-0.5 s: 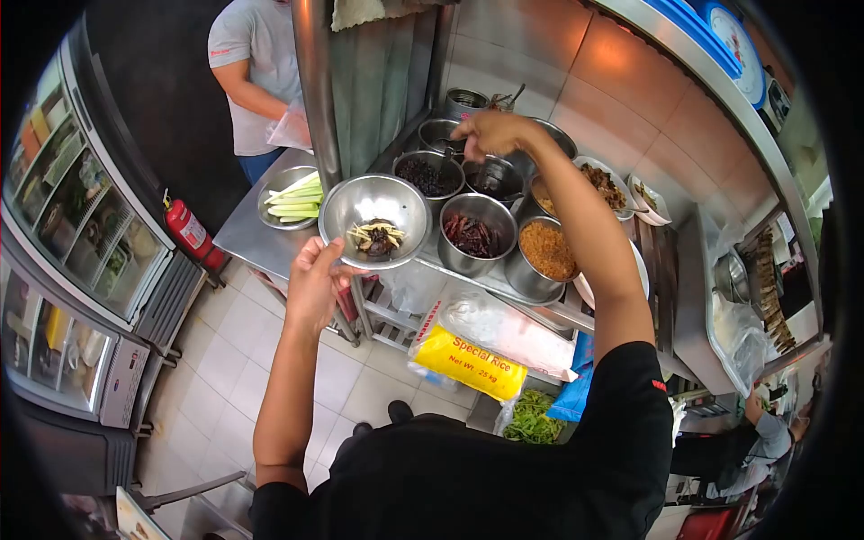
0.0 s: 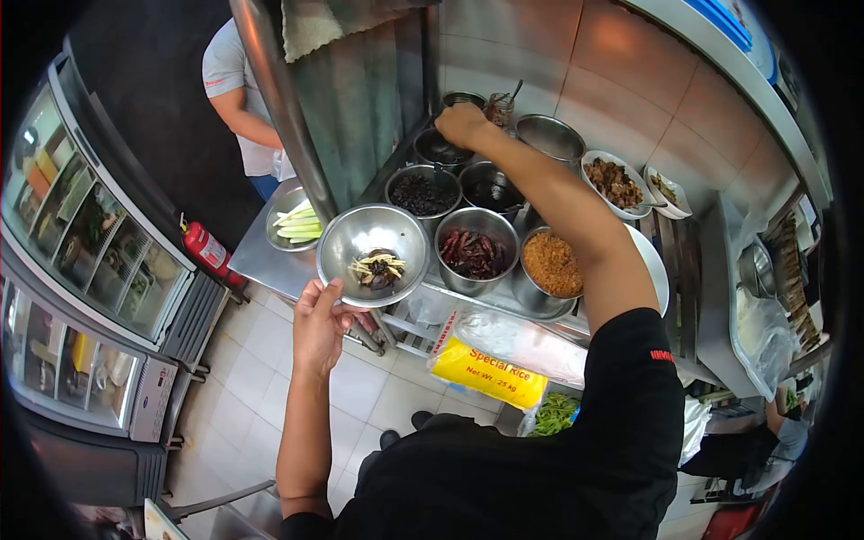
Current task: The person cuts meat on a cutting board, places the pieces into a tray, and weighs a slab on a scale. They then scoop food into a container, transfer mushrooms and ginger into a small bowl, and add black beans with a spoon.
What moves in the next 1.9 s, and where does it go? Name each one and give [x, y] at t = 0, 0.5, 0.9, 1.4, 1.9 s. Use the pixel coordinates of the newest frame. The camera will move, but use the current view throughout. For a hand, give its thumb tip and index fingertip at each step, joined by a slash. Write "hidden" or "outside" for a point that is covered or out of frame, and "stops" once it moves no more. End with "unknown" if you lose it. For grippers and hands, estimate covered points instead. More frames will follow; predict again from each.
small steel bowl with mushrooms and ginger: [374, 255] [377, 254] [378, 254] [375, 249] [361, 226]
metal spoon: hidden [448, 153] [438, 154] [439, 150] [407, 136]
left hand: [334, 280]/[335, 288] [338, 280]/[337, 290] [339, 276]/[338, 289] [333, 277]/[333, 288] [323, 246]/[323, 258]
right hand: [452, 134]/[450, 133] [471, 150]/[464, 146] [446, 153]/[448, 153] [454, 145]/[452, 147] [441, 131]/[436, 133]

